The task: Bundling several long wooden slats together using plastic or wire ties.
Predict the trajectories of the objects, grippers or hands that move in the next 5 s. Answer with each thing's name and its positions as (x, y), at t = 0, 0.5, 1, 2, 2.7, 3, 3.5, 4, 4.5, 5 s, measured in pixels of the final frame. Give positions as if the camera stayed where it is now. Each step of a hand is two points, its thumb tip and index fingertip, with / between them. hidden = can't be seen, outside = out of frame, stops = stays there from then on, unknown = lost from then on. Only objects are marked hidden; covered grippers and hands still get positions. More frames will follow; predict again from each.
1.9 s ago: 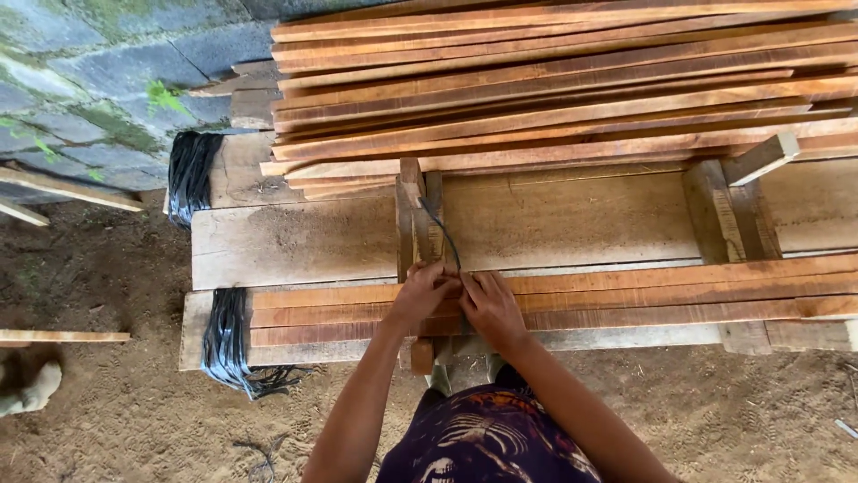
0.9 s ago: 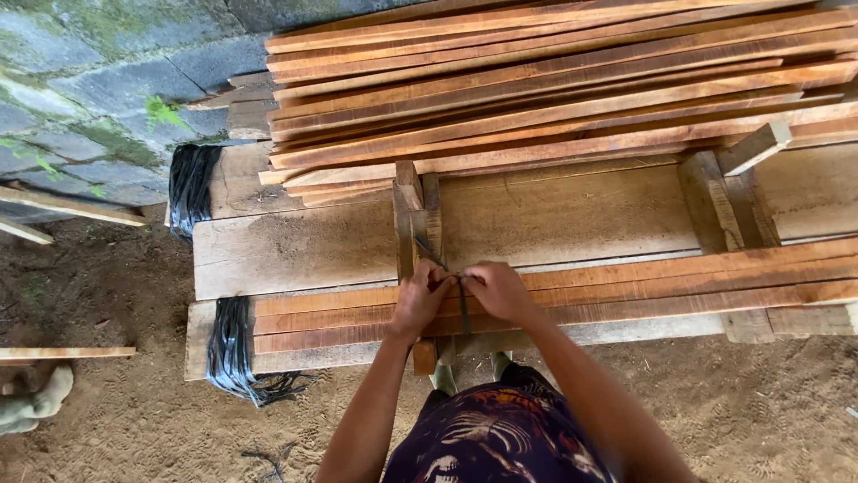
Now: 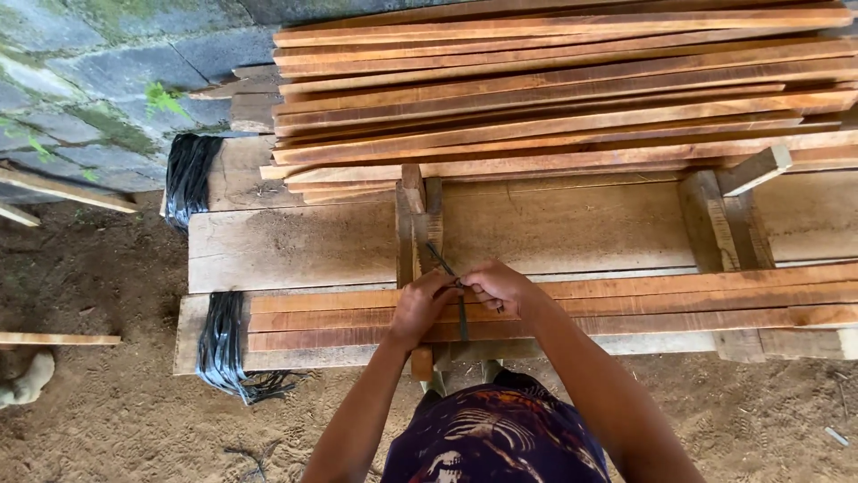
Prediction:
bundle of long wooden slats: (576, 306) (576, 306) (576, 306) (576, 306) (569, 300) (576, 298) (573, 299) (540, 291) (538, 295) (555, 283)
left hand: (458, 289)/(457, 281) (456, 286)/(455, 279) (454, 288)/(448, 295) (452, 284)/(440, 297) (425, 265)/(430, 267) (434, 284)/(427, 286) (312, 288)/(308, 274) (312, 284)/(306, 266) (307, 299)/(298, 271) (246, 318)/(240, 315)
right hand: (466, 284)/(471, 282) (459, 283)/(459, 285) (463, 285)/(468, 286) (462, 252)/(473, 258) (466, 247)/(486, 250) (475, 268)/(495, 280) (492, 270)/(501, 276) (438, 270)/(470, 257) stops

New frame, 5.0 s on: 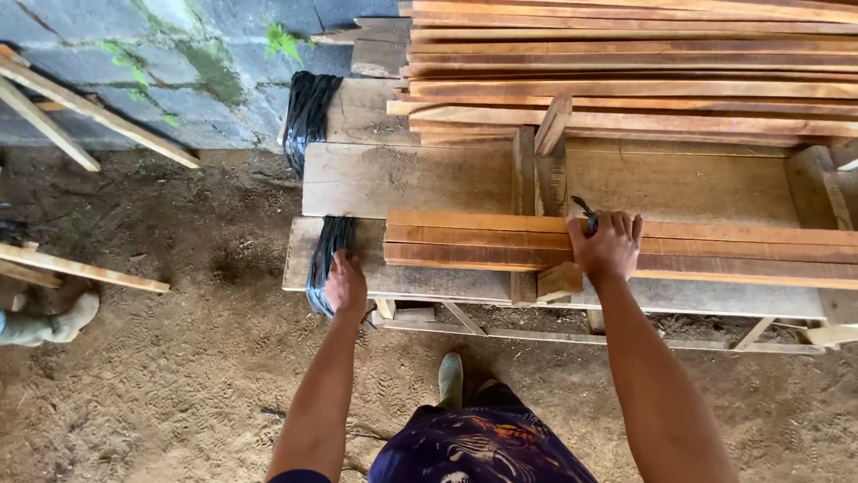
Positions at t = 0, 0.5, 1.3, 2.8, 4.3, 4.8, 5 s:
bundle of long wooden slats: (684, 248) (689, 252) (758, 273) stops
black plastic tie: hidden (356, 242) (604, 315) (801, 235) (781, 244) (803, 254) (795, 252)
left hand: (354, 258)/(347, 256) (359, 254)/(356, 261) (603, 319)/(606, 318) (754, 226)/(746, 228) (755, 323)/(745, 322) (759, 319)/(734, 311) (757, 319)/(728, 310)
right hand: (571, 220)/(595, 216) (573, 221)/(596, 217) (665, 378)/(653, 314) (790, 244)/(780, 223) (773, 241)/(763, 240) (796, 246)/(782, 253) (780, 245)/(769, 251)

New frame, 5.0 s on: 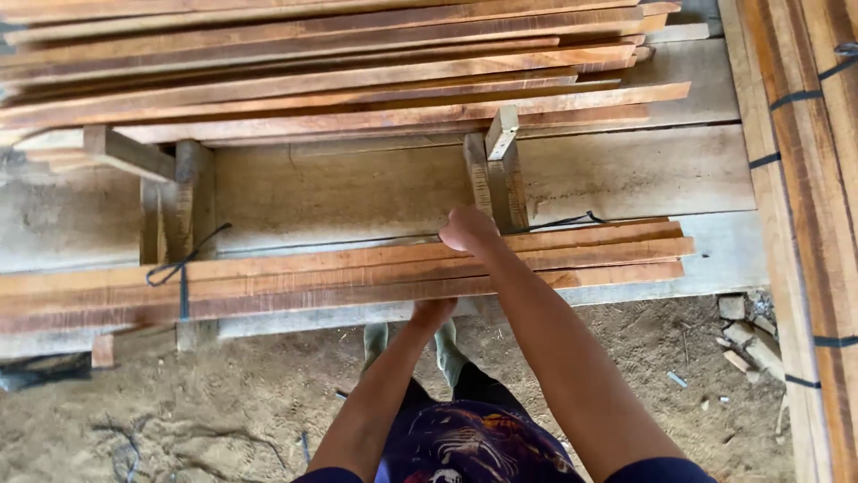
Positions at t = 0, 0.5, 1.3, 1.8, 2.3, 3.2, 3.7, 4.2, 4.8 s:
black plastic tie: (472, 233) (492, 260) (491, 270) (493, 277) (479, 245) (469, 238) (481, 239) (475, 242) (474, 233)
left hand: (468, 297)/(457, 288) (467, 317)/(480, 304) (478, 326)/(490, 316) (493, 320)/(508, 306) (471, 228)/(476, 220) (476, 229)/(468, 223) (486, 241)/(477, 232) (467, 228)/(476, 242) (469, 223)/(467, 208)
right hand: (450, 230)/(458, 234) (471, 245)/(474, 253) (506, 325)/(499, 318) (509, 259)/(498, 254) (483, 216)/(478, 217) (479, 221)/(474, 217) (500, 205)/(492, 210) (487, 223)/(496, 240) (487, 223)/(475, 218)

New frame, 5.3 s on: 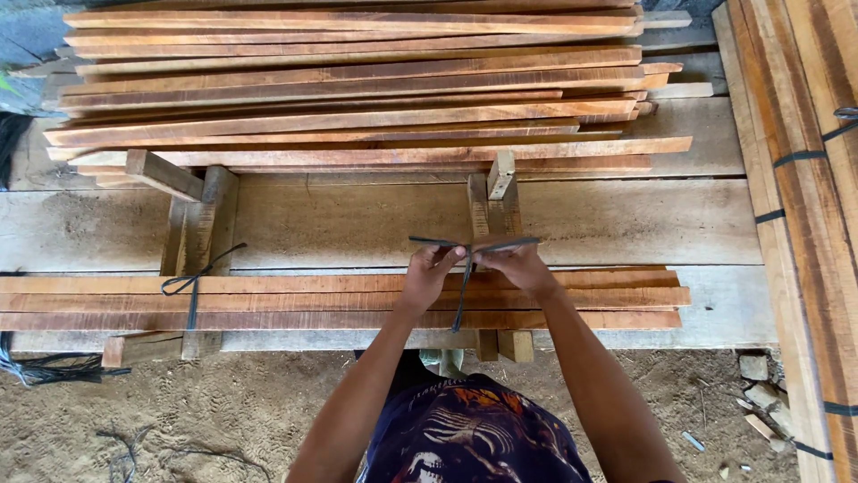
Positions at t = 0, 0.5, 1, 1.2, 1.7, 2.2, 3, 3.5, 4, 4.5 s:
black plastic tie: (469, 262) (466, 264) (464, 268) (468, 273) (468, 279) (465, 277) (472, 272) (466, 277) (459, 283) (458, 286)
left hand: (458, 251)/(462, 240) (442, 277)/(436, 272) (442, 262)/(445, 265) (455, 272)/(452, 273) (447, 283)/(440, 280) (454, 289)/(447, 283) (457, 266)/(462, 281) (449, 264)/(461, 275) (448, 272)/(460, 284) (444, 275)/(455, 283)
right hand: (480, 257)/(475, 248) (494, 232)/(498, 242) (468, 260)/(467, 246) (463, 262)/(465, 256) (453, 258)/(449, 264) (460, 255)/(456, 259) (474, 216)/(484, 225) (465, 213)/(463, 234) (437, 241)/(448, 256) (428, 242)/(442, 258)

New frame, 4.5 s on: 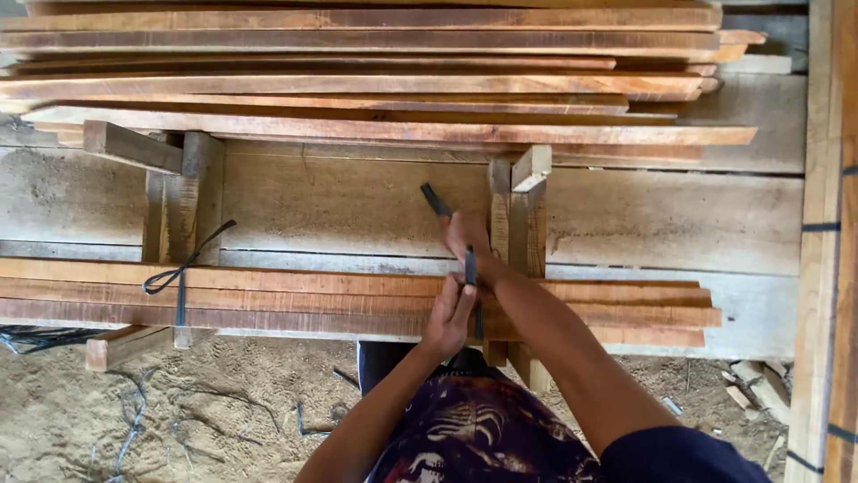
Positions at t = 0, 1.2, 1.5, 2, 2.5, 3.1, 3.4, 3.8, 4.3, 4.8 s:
black plastic tie: (475, 282) (487, 286) (487, 289) (486, 293) (492, 289) (485, 295) (490, 305) (487, 292) (493, 293) (498, 300)
left hand: (465, 285)/(477, 295) (482, 284)/(489, 313) (482, 289)/(484, 321) (480, 295)/(486, 318) (491, 296)/(494, 316) (478, 293)/(485, 317) (486, 304)/(486, 333) (484, 294)/(484, 325) (489, 282)/(489, 305) (477, 256)/(484, 262)
right hand: (440, 222)/(454, 239) (455, 226)/(467, 242) (447, 234)/(465, 235) (475, 217)/(480, 236) (466, 240)/(475, 246) (474, 213)/(482, 237) (463, 236)/(475, 254) (449, 248)/(464, 260) (507, 226)/(514, 236) (516, 333)/(503, 326)

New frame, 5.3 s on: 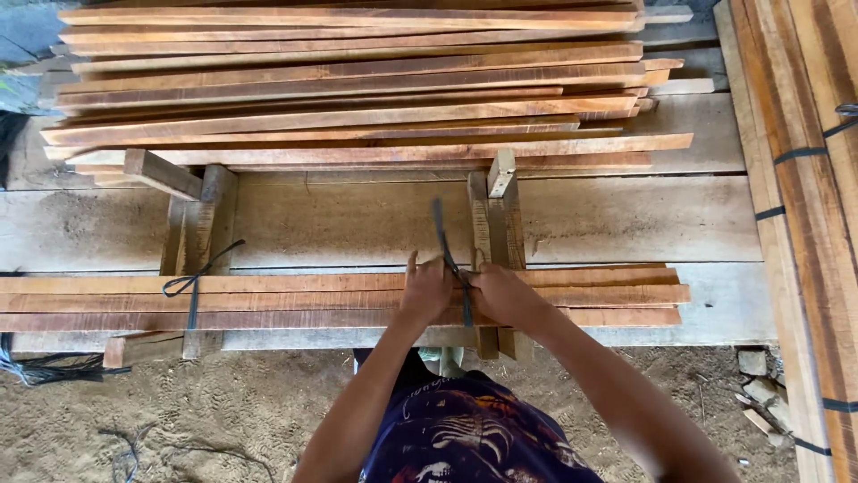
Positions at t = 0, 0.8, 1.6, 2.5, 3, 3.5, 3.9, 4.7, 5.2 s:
left hand: (448, 272)/(448, 276) (458, 265)/(457, 276) (465, 270)/(462, 263) (463, 281)/(463, 271) (456, 278)/(462, 268) (457, 275)/(458, 272) (456, 273)/(457, 269) (466, 280)/(455, 273) (454, 271)/(448, 272)
right hand: (473, 290)/(471, 282) (497, 277)/(475, 265) (459, 238)/(460, 222) (468, 275)/(463, 265) (463, 274)/(465, 268) (462, 275)/(469, 282) (465, 277)/(461, 277) (466, 269)/(460, 277) (464, 269)/(460, 266)

